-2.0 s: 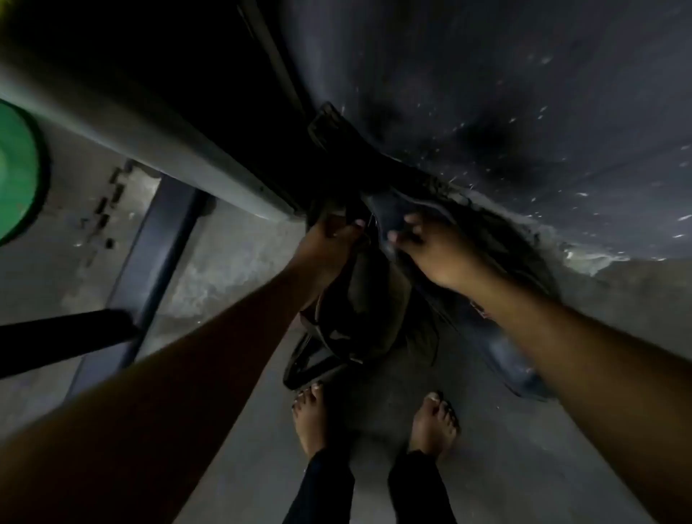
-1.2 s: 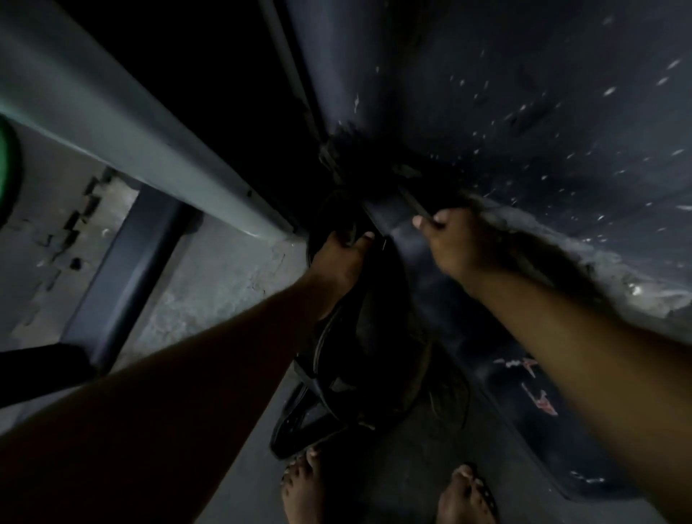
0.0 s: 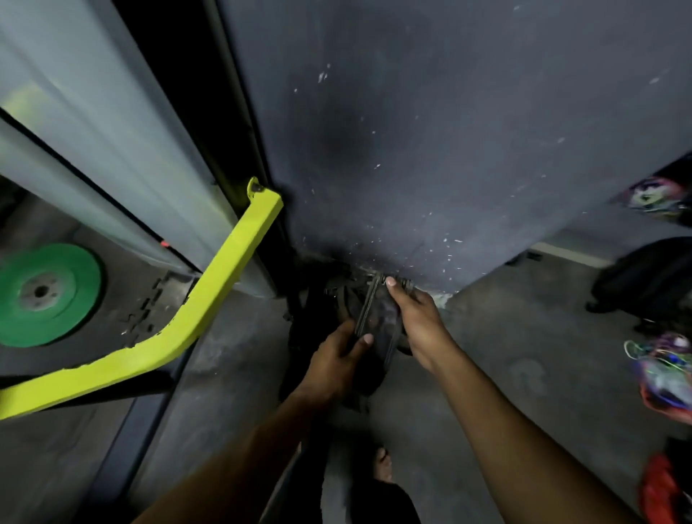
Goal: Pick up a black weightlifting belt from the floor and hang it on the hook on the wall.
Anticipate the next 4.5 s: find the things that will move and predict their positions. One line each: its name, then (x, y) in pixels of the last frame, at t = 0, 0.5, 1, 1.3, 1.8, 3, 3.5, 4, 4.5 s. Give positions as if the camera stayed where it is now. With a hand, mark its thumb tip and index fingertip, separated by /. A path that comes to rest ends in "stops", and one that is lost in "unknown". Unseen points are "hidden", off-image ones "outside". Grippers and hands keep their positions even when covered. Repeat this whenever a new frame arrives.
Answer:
black weightlifting belt with red logo: (371, 362) (466, 515) outside hidden hidden hidden hidden outside outside
left hand: (372, 333)/(371, 332) (457, 378)/(492, 372) unknown
right hand: (385, 279)/(378, 288) (500, 300)/(484, 275) unknown

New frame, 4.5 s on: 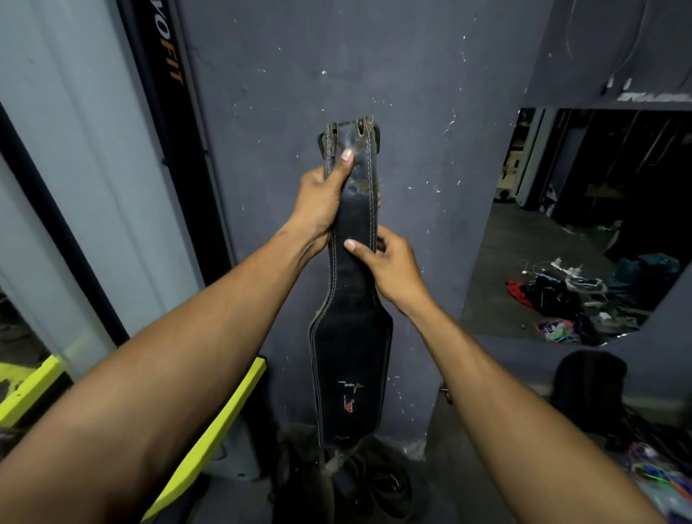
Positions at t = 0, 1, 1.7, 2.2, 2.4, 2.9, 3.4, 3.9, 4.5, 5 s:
black weightlifting belt with red logo: (351, 370) (347, 368) (342, 382) (330, 379) (332, 370) (354, 307) (379, 251) (324, 184) (259, 139) (279, 125)
left hand: (352, 158)/(364, 182) (358, 154)/(367, 182) (344, 155)/(361, 186) (342, 151)/(354, 162) (352, 157)/(367, 159) (374, 107)/(391, 120) (356, 51)/(365, 82) outside/(309, 5) outside outside
right hand: (348, 245)/(348, 232) (382, 230)/(367, 234) (355, 129)/(358, 104) (340, 134)/(354, 106) (355, 135)/(359, 173) (385, 105)/(380, 119) (371, 51)/(370, 62) outside outside outside

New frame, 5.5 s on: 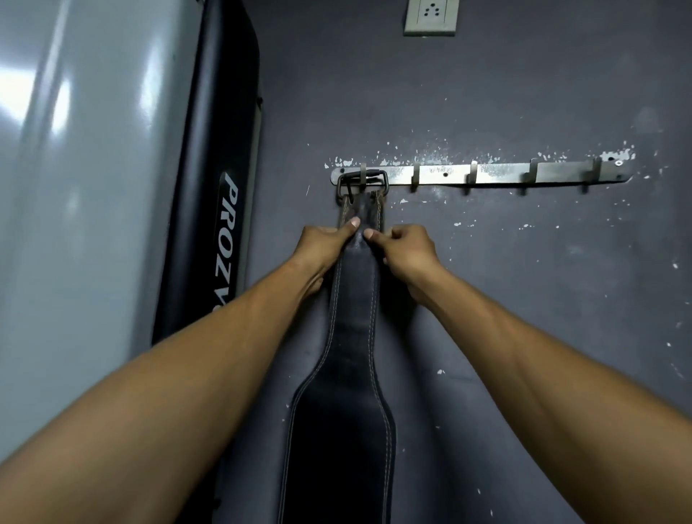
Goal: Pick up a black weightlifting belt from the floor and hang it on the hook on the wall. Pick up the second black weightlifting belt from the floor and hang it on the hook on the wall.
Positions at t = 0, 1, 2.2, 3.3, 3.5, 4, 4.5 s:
black weightlifting belt with red logo: (341, 459) outside outside outside stops
left hand: (360, 220)/(359, 242) outside/(343, 505) outside unknown
right hand: (365, 227)/(386, 247) (385, 483)/(385, 465) outside unknown

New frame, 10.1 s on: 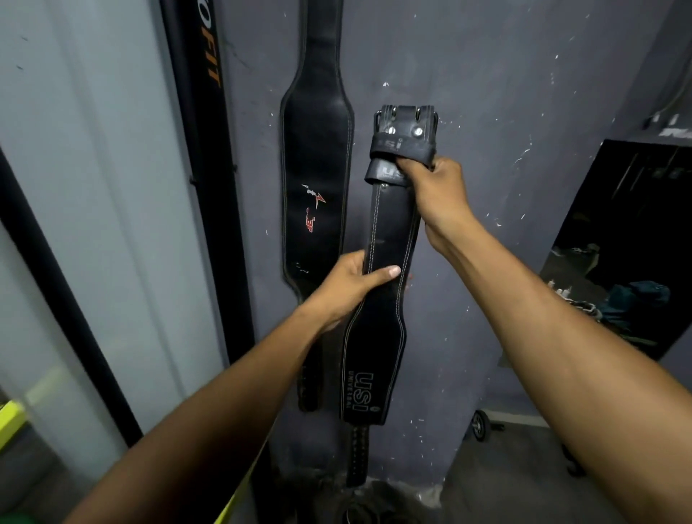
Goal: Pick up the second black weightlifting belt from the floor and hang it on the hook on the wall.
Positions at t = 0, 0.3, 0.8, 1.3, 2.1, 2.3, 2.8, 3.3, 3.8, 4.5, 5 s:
black USI weightlifting belt: (373, 362) (374, 371) (386, 396) (371, 393) (361, 380) (356, 371) (355, 383) (368, 392) (399, 363) (443, 294) (403, 212)
left hand: (393, 278)/(397, 270) (375, 387)/(361, 365) (393, 266)/(399, 263) (389, 200)/(404, 203) (361, 186)/(372, 193) (361, 155)/(374, 162) (377, 198)/(388, 201) (385, 215)/(402, 211) (393, 153)/(389, 132) (430, 78)/(418, 112) outside
right hand: (396, 161)/(392, 164) (412, 144)/(406, 145) (393, 179)/(388, 184) (388, 244)/(392, 220) (362, 285)/(360, 265) (353, 361)/(351, 345) (386, 242)/(379, 229) (414, 157)/(411, 188) (427, 133)/(429, 123) (465, 60)/(451, 103) outside

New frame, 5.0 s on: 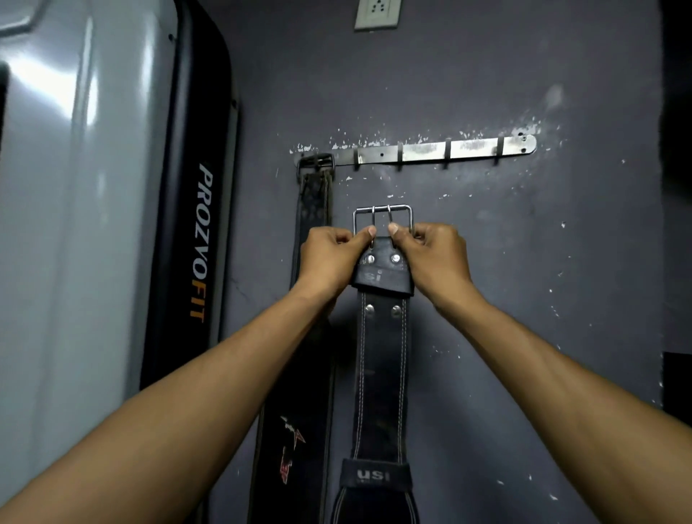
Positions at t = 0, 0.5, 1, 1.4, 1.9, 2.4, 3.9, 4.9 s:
black USI weightlifting belt: (375, 502) (352, 362) (362, 356) (353, 381) (341, 425) (344, 456) (360, 445) outside
left hand: (375, 227)/(360, 256) (354, 152)/(333, 173) (356, 160)/(344, 173) (354, 212)/(357, 211) (352, 282)/(360, 284) (336, 362)/(340, 350) outside outside
right hand: (390, 221)/(400, 253) (362, 151)/(380, 170) (367, 158)/(384, 170) (366, 183)/(377, 194) (351, 251)/(360, 269) (344, 341)/(344, 339) outside outside

